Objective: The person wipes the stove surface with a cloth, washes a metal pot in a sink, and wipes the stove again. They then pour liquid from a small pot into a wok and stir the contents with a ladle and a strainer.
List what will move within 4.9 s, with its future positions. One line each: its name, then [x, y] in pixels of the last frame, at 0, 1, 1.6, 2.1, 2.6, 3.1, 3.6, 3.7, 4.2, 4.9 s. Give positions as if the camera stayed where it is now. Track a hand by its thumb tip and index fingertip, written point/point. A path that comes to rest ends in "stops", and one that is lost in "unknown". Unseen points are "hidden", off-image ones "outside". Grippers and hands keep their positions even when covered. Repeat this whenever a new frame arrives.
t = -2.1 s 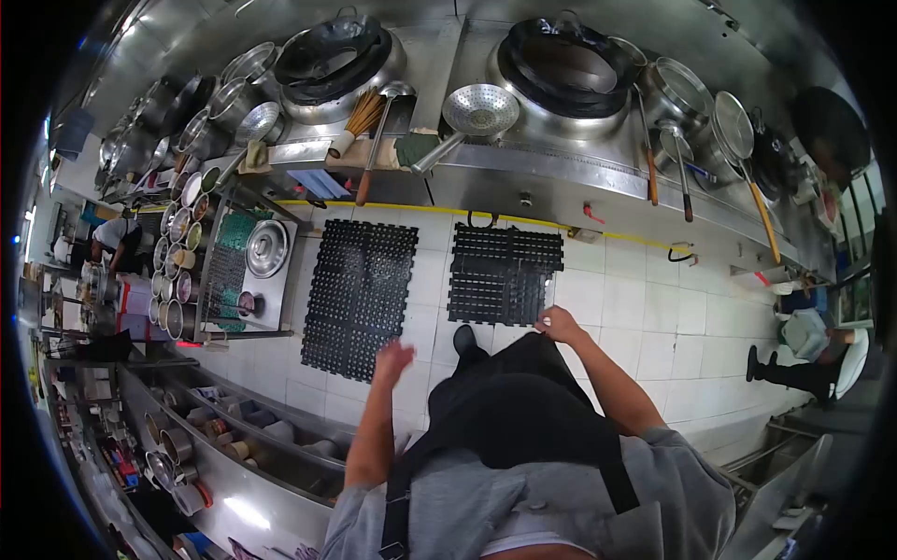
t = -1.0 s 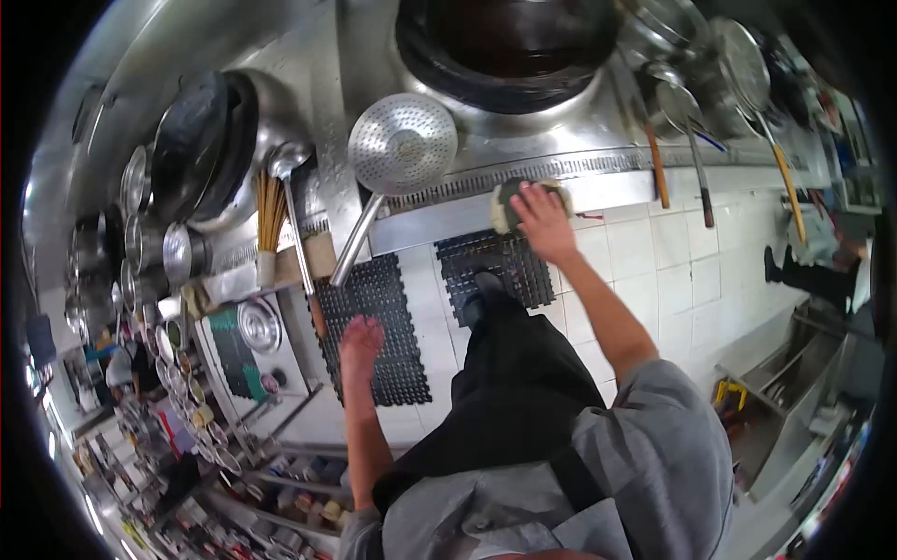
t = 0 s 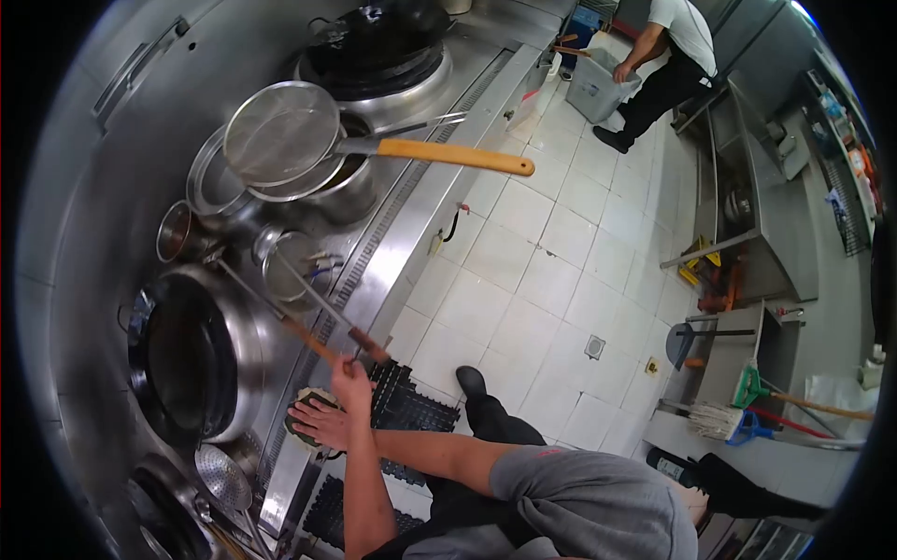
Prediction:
green and beige cloth: [313, 417] [423, 198] [497, 91] [524, 53] [536, 31] [473, 21] [591, 44] [628, 61] [655, 107] [688, 183]
wooden-handled ladle: [278, 312] [296, 321] [296, 321] [296, 321] [296, 321] hidden hidden hidden hidden hidden
left hand: [359, 367]/[351, 358] [433, 426]/[428, 410] [471, 350]/[467, 341] [541, 175]/[533, 175] [519, 185]/[508, 190] [566, 146]/[557, 154] [551, 52]/[549, 55] [545, 43]/[545, 47] outside outside
right hand: [315, 440]/[294, 422] [423, 208]/[416, 185] [497, 98]/[489, 84] [528, 55]/[520, 45] [535, 28]/[533, 21] [484, 28]/[471, 22] [598, 43]/[588, 40] [632, 60]/[627, 58] [655, 202]/[654, 206] [691, 179]/[689, 181]

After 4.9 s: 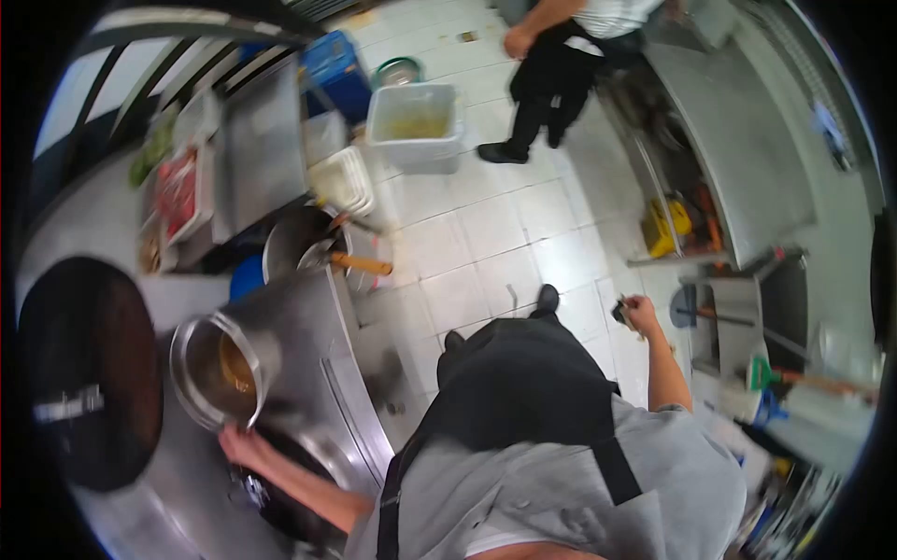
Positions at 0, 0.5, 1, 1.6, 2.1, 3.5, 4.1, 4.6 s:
green and beige cloth: [625, 315] [672, 305] [701, 261] [747, 189] [749, 156] [737, 111] [739, 101] [741, 101]
large steel pot: [224, 368] [544, 170] [686, 133] [720, 73] [724, 74] [741, 81] stops
left hand: [227, 422]/[228, 423] [507, 204]/[503, 213] [657, 119]/[652, 114] [698, 53]/[695, 48] [705, 58]/[701, 54] [674, 62]/[674, 64] [665, 37]/[663, 39] [673, 47]/[671, 49]
right hand: [627, 310]/[625, 305] [671, 301]/[670, 296] [707, 260]/[704, 250] [754, 197]/[754, 188] [755, 164]/[753, 156] [744, 116]/[743, 109] [742, 99]/[745, 99] [744, 99]/[748, 99]

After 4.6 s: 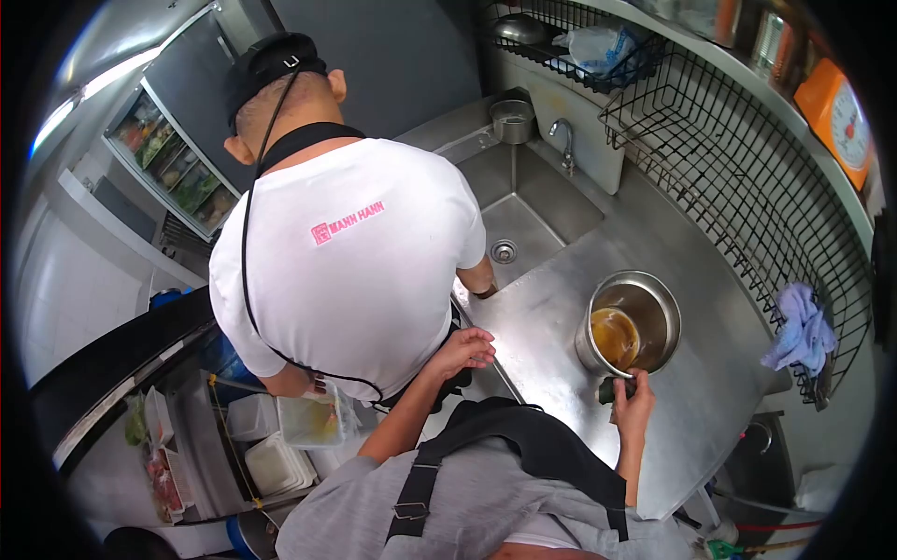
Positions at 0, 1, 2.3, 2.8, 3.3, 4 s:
green and beige cloth: [612, 391] [612, 390] [602, 314] [584, 200] [558, 211] [557, 191]
large steel pot: [631, 325] [633, 324] [541, 215] [509, 219] [523, 220] [518, 209]
left hand: [488, 345]/[491, 342] [504, 342]/[508, 341] [501, 222]/[492, 224] [488, 222]/[482, 223] [499, 217]/[497, 215] [545, 159]/[546, 162]
right hand: [621, 381]/[630, 374] [626, 379]/[635, 372] [598, 274]/[606, 260] [567, 167]/[574, 169] [541, 173]/[542, 175] [534, 173]/[545, 159]

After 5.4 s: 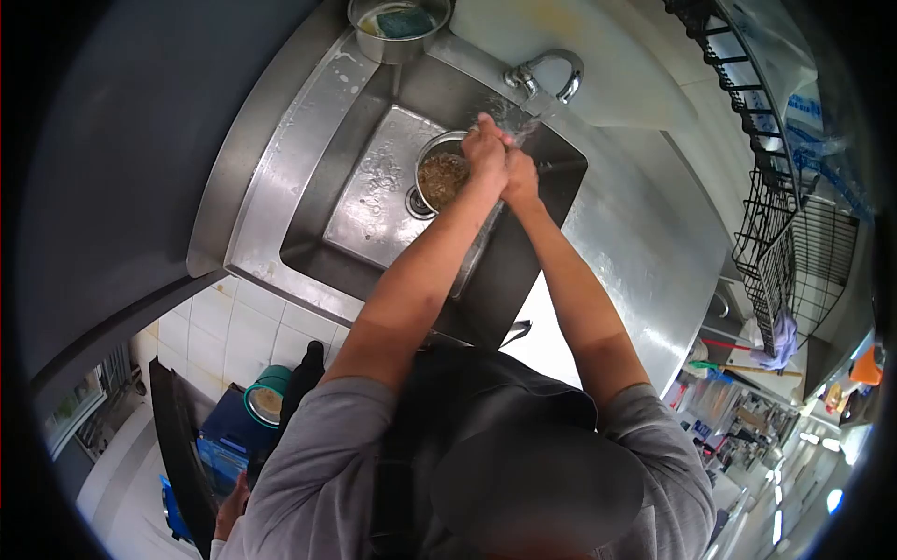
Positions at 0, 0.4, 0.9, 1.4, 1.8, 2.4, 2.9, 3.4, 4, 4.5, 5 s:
green and beige cloth: hidden [443, 175] [279, 157] [278, 161] [277, 168] [285, 159] stops
large steel pot: [450, 175] [450, 175] [450, 175] [450, 175] [450, 175] [451, 174] [447, 178] [441, 186] [441, 189] [427, 185] [416, 180]
green scouring sponge: [404, 22] [404, 22] [404, 22] [404, 22] [389, 19] [454, 189] hidden hidden [426, 217] [401, 192] [462, 161]
left hand: [484, 114]/[495, 130] [422, 106]/[424, 132] [331, 159]/[316, 123] [332, 154]/[311, 113] [329, 153]/[307, 112] [424, 191]/[416, 186] [414, 183]/[414, 179] [408, 183]/[406, 180] [407, 185]/[401, 192] [386, 187]/[386, 193] [435, 219]/[434, 218]
right hand: [490, 163]/[501, 150] [448, 187]/[440, 174] [521, 105]/[510, 106] [431, 65]/[427, 60] [402, 26]/[397, 4] [455, 196]/[456, 180] [448, 204]/[450, 198] [440, 209]/[440, 206] [427, 213]/[424, 208] [401, 205]/[402, 198] [461, 156]/[465, 142]

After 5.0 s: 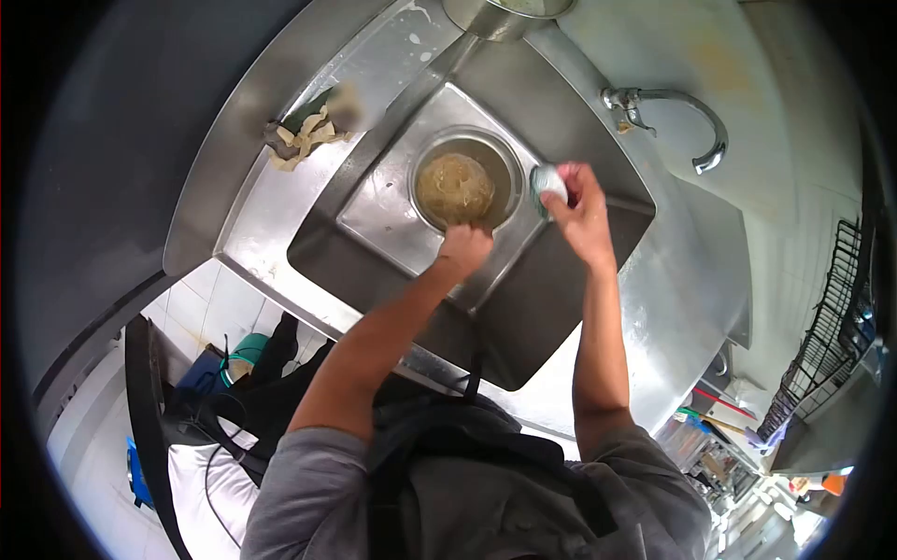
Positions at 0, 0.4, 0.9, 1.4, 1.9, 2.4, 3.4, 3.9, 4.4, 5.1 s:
large steel pot: [465, 182] [488, 220] [505, 221] [476, 187] [474, 208] [484, 207] [487, 200] [487, 201] [492, 192] [486, 210]
green scouring sponge: [547, 189] outside [507, 71] [500, 147] hidden hidden [477, 200] [468, 187] [499, 172] hidden
left hand: [481, 235]/[479, 233] [421, 186]/[431, 198] [495, 187]/[486, 195] [458, 221]/[453, 207] [434, 178]/[429, 178] [444, 178]/[443, 177] stops
right hand: [552, 185]/[560, 169] outside outside [499, 153]/[495, 138] [440, 220]/[434, 209] [448, 210]/[445, 199] [468, 222]/[466, 206] [462, 204]/[460, 190] [477, 187]/[484, 182] [456, 198]/[456, 195]

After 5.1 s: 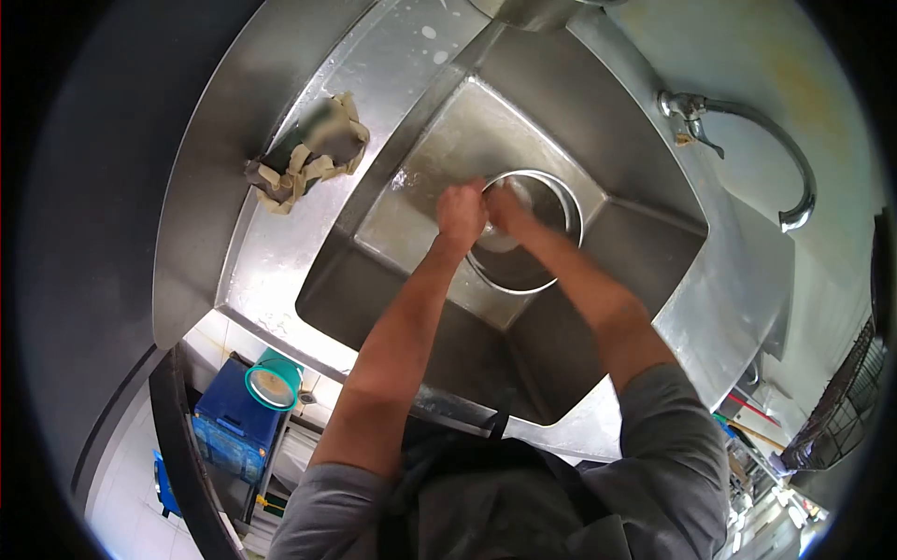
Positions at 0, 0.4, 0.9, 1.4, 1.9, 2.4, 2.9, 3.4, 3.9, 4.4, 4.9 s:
large steel pot: [523, 231] [533, 231] [526, 199] [518, 236] [518, 220] [520, 173] [506, 177] [498, 199] [504, 220] [505, 223] [510, 213]
green scouring sponge: hidden hidden [485, 179] [484, 185] [484, 191] [483, 196] [472, 212] [478, 223] [477, 203] [475, 185] hidden
left hand: [478, 195]/[478, 193] [497, 199]/[491, 196] [481, 190]/[474, 174] [468, 199]/[460, 203] [467, 193]/[459, 197] [468, 187]/[457, 197] [453, 173]/[449, 175] [440, 200]/[440, 191] [450, 191]/[448, 191] [452, 195]/[453, 193] [457, 188]/[453, 188]
right hand: [487, 210]/[486, 205] [500, 202]/[496, 196] [497, 179]/[497, 170] [459, 246]/[459, 244] [464, 234]/[464, 220] [481, 200]/[483, 187] [476, 214]/[471, 197] [483, 228]/[473, 215] [451, 238]/[455, 230] [475, 203]/[470, 193] [543, 212]/[541, 202]

